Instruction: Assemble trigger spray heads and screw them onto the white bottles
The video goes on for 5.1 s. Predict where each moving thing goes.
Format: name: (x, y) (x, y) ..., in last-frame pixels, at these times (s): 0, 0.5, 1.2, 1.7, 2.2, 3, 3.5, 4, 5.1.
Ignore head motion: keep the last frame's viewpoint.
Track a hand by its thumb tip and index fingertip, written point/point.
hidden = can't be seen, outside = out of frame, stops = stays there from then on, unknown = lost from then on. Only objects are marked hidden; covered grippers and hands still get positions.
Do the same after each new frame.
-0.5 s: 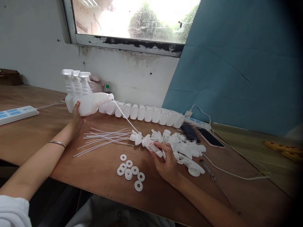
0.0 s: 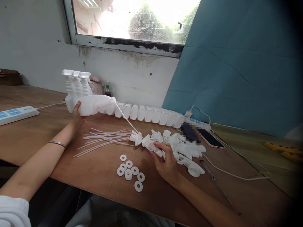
white plastic bottle: (96, 106) (98, 108) (129, 128) (130, 128) (129, 124) (135, 123) (136, 120) (136, 121) (127, 126)
white trigger spray head with tube: (157, 149) (165, 144) (164, 150) (165, 151) (166, 151) (171, 147) (171, 148) (171, 148) (168, 149)
right hand: (154, 152)/(155, 144) (168, 139)/(167, 133) (156, 146)/(162, 139) (155, 151)/(162, 141) (158, 148)/(162, 143) (166, 140)/(168, 137) (166, 140)/(168, 137) (166, 140)/(168, 137) (161, 146)/(163, 142)

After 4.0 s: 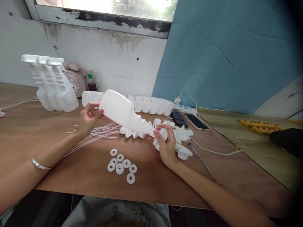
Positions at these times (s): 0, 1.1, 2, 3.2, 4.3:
white plastic bottle: (123, 112) (114, 119) (118, 120) stops
left hand: (104, 111)/(101, 107) (90, 102)/(102, 104) (96, 111)/(99, 103) (103, 127)/(110, 114) (107, 119)/(102, 106)
right hand: (155, 130)/(157, 126) (151, 136)/(153, 132) (151, 136)/(153, 131) (152, 136)/(154, 131) (148, 138)/(154, 130)

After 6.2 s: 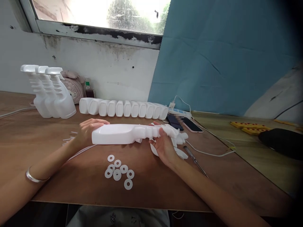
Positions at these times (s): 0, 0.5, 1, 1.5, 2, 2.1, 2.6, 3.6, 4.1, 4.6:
white plastic bottle: (121, 134) (131, 148) (112, 123) (108, 130) (95, 122) (91, 114) (53, 105) (60, 108) (64, 104) hidden
white trigger spray head with tube: (168, 134) (180, 103) (173, 82) (154, 101) (130, 97) (117, 85) (42, 66) (48, 74) (55, 74) hidden
left hand: (109, 135)/(105, 128) (118, 162)/(120, 164) (121, 153)/(111, 118) (122, 150)/(111, 116) (111, 129)/(105, 113) (103, 119)/(94, 107) (64, 111)/(54, 109) (63, 126)/(60, 125) (68, 117)/(64, 113) unknown
right hand: (159, 127)/(156, 123) (169, 99)/(159, 106) (138, 80)/(144, 77) (118, 94)/(122, 105) (101, 107)/(115, 85) (101, 106)/(118, 78) (137, 105)/(137, 97) (138, 146)/(140, 142) stops

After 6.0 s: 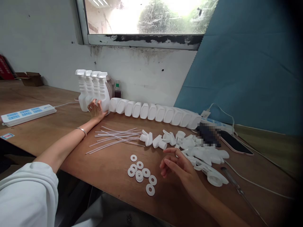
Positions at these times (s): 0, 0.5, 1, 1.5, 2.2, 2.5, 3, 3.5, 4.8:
white plastic bottle: (114, 105) (114, 105) (116, 105) (113, 109) (95, 116) (93, 120) (113, 117) (135, 120) (141, 119)
left hand: (110, 110)/(100, 101) (112, 114)/(107, 102) (116, 113)/(119, 100) (109, 117)/(113, 106) (87, 125)/(85, 108) (78, 129)/(78, 116) (98, 125)/(101, 115) (117, 124)/(124, 118) (110, 116)/(112, 116)
right hand: (165, 157)/(165, 154) (165, 156)/(165, 154) (165, 157)/(165, 154) (165, 158)/(165, 155) (163, 159)/(164, 155) (162, 159)/(163, 155) (163, 159)/(164, 155) (163, 160)/(164, 155) (182, 150)/(178, 143)

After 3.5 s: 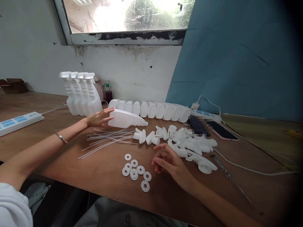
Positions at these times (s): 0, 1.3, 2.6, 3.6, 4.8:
white plastic bottle: (125, 119) (131, 118) stops
white trigger spray head: (152, 139) (152, 139) (146, 147) (146, 155) (144, 157)
white ring washer: (128, 156) (128, 156) (139, 153) (142, 153) hidden
left hand: (110, 125)/(115, 119) (101, 117)/(102, 117) (140, 153)/(138, 150) (141, 159)/(139, 154) (140, 162)/(141, 155)
right hand: (154, 156)/(156, 151) (172, 144)/(168, 138) (150, 154)/(143, 148) (149, 155)/(147, 149) (144, 162)/(143, 155)

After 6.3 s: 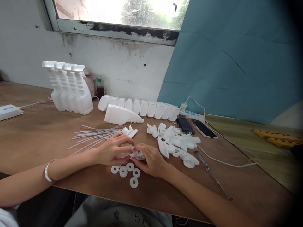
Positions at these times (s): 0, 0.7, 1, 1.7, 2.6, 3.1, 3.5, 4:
thin white dip tube: hidden hidden (115, 139) (110, 126) (113, 127) (114, 135) (131, 137) (125, 116)
left hand: (128, 156)/(131, 155) (120, 144)/(121, 140) (117, 140)/(115, 143) (111, 120)/(110, 118) (119, 123)/(121, 127) (119, 124)/(122, 127) (126, 142)/(115, 149) (124, 129)/(125, 137)

